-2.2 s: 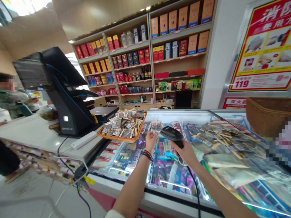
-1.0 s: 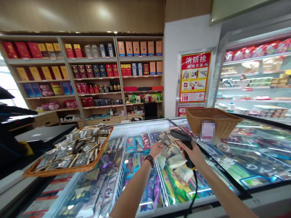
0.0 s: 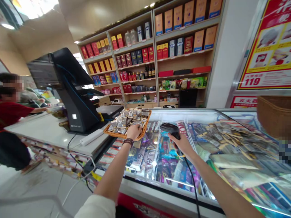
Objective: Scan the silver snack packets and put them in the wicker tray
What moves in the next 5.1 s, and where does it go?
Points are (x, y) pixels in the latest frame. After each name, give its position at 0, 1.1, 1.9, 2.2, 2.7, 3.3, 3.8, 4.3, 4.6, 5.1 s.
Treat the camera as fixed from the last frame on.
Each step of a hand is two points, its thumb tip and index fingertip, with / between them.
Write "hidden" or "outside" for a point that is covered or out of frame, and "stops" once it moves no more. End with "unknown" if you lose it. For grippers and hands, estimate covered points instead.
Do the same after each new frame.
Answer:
black handheld barcode scanner: (171, 130) (174, 129) (175, 134) (176, 133) (207, 127) (269, 140) (181, 127) (172, 129) (172, 130) (174, 128)
silver snack packet: (139, 125) hidden (160, 126) (160, 126) (170, 129) (212, 131) hidden hidden hidden hidden
silver snack packet: hidden hidden hidden hidden hidden hidden hidden hidden (134, 120) (159, 119)
right hand: (167, 134)/(171, 139) (170, 133)/(174, 139) (173, 139)/(177, 144) (173, 139)/(177, 145) (202, 131)/(206, 138) (255, 141)/(260, 151) (177, 131)/(181, 137) (168, 134)/(173, 140) stops

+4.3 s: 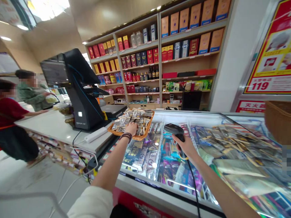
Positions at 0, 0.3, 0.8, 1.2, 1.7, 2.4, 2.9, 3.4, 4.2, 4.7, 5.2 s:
black handheld barcode scanner: (176, 131) (176, 131) (178, 129) (173, 132) (172, 133) (246, 135) (228, 136) (169, 127) (169, 132) (178, 130) (178, 130)
silver snack packet: hidden (138, 120) (162, 120) (160, 126) (160, 126) (200, 123) hidden hidden hidden hidden hidden
silver snack packet: hidden hidden hidden hidden hidden hidden hidden hidden (137, 123) (149, 120) (161, 126)
left hand: (136, 129)/(138, 128) (139, 120)/(139, 122) (166, 127)/(162, 122) (165, 133)/(162, 130) (164, 133)/(161, 130) (200, 126)/(197, 122) (184, 135)/(189, 131) (130, 121)/(127, 117) (141, 129)/(140, 122) (146, 123)/(149, 118) (160, 127)/(159, 129)
right hand: (171, 135)/(176, 141) (172, 135)/(176, 141) (173, 134)/(177, 141) (171, 138)/(174, 143) (170, 138)/(174, 144) (237, 137)/(241, 147) (220, 140)/(225, 147) (165, 131)/(170, 136) (166, 137)/(170, 143) (174, 135)/(177, 140) (175, 135)/(178, 143)

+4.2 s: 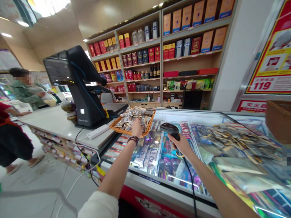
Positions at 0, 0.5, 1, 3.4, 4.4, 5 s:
black handheld barcode scanner: (170, 130) (180, 128) (180, 128) (270, 142) (172, 129) (178, 128)
silver snack packet: (139, 121) (151, 118) (162, 124) hidden hidden hidden
silver snack packet: hidden hidden hidden hidden (132, 121) (163, 120)
left hand: (142, 126)/(141, 120) (148, 121)/(151, 116) (162, 125)/(161, 127) (203, 138)/(205, 136) (137, 124)/(133, 122) (162, 123)/(160, 122)
right hand: (167, 134)/(171, 140) (176, 132)/(178, 138) (176, 133)/(179, 140) (259, 143)/(264, 153) (169, 133)/(173, 139) (174, 132)/(177, 139)

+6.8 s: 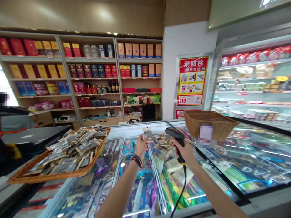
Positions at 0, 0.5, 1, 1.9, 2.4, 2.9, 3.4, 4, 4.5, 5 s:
black handheld barcode scanner: (176, 136) (179, 143) (128, 146) (116, 152) (124, 149) (122, 152) (122, 151) (172, 139) (175, 143) (133, 143)
silver snack packet: hidden hidden hidden (90, 147) (115, 142) (112, 147) (112, 146) (149, 134) (161, 149) hidden
left hand: (146, 136)/(144, 135) (156, 146)/(156, 148) (92, 145)/(94, 142) (84, 151)/(86, 147) (112, 148)/(111, 149) (113, 153)/(109, 156) (113, 152)/(109, 155) (147, 135)/(146, 137) (160, 154)/(160, 156) (102, 145)/(107, 141)
right hand: (171, 138)/(174, 145) (174, 147)/(178, 154) (124, 152)/(129, 156) (111, 160)/(118, 164) (118, 156)/(124, 162) (117, 159)/(123, 165) (118, 158)/(124, 165) (167, 141)/(171, 148) (170, 146)/(174, 153) (128, 148)/(134, 153)

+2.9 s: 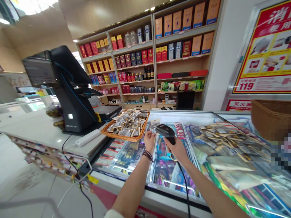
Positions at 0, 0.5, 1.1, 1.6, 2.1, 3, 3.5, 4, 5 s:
black handheld barcode scanner: (166, 132) (167, 132) (235, 132) (240, 138) (179, 126) (164, 130) (166, 130) (174, 132) (174, 133)
silver snack packet: (154, 127) (154, 126) (193, 121) (209, 140) hidden hidden hidden hidden hidden
silver snack packet: hidden hidden hidden hidden hidden hidden (140, 117) (153, 127) (154, 127)
left hand: (155, 131)/(152, 133) (155, 131)/(152, 133) (190, 122)/(189, 124) (207, 145)/(206, 147) (147, 123)/(150, 120) (130, 120)/(132, 122) (142, 120)/(141, 121) (153, 128)/(151, 127) (154, 130)/(152, 128)
right hand: (163, 137)/(167, 143) (164, 136)/(168, 143) (227, 133)/(230, 142) (231, 139)/(235, 149) (175, 130)/(178, 136) (160, 135)/(164, 140) (162, 134)/(166, 140) (171, 136)/(175, 142) (172, 138)/(176, 143)

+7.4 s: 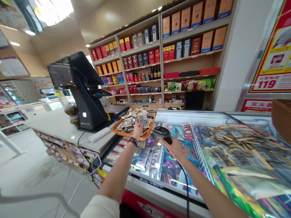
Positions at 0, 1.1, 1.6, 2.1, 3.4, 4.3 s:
black handheld barcode scanner: (162, 133) (174, 131) (245, 127) (284, 137) (171, 130) (172, 130)
silver snack packet: (142, 122) (150, 118) (198, 121) (229, 135) hidden hidden
silver snack packet: hidden hidden hidden hidden (137, 122) (158, 121)
left hand: (144, 122)/(141, 121) (152, 123)/(150, 122) (199, 122)/(196, 121) (225, 139)/(232, 135) (141, 127)/(138, 124) (157, 122)/(156, 122)
right hand: (161, 139)/(164, 142) (171, 136)/(175, 142) (236, 130)/(240, 138) (270, 138)/(276, 150) (167, 134)/(170, 138) (169, 133)/(172, 138)

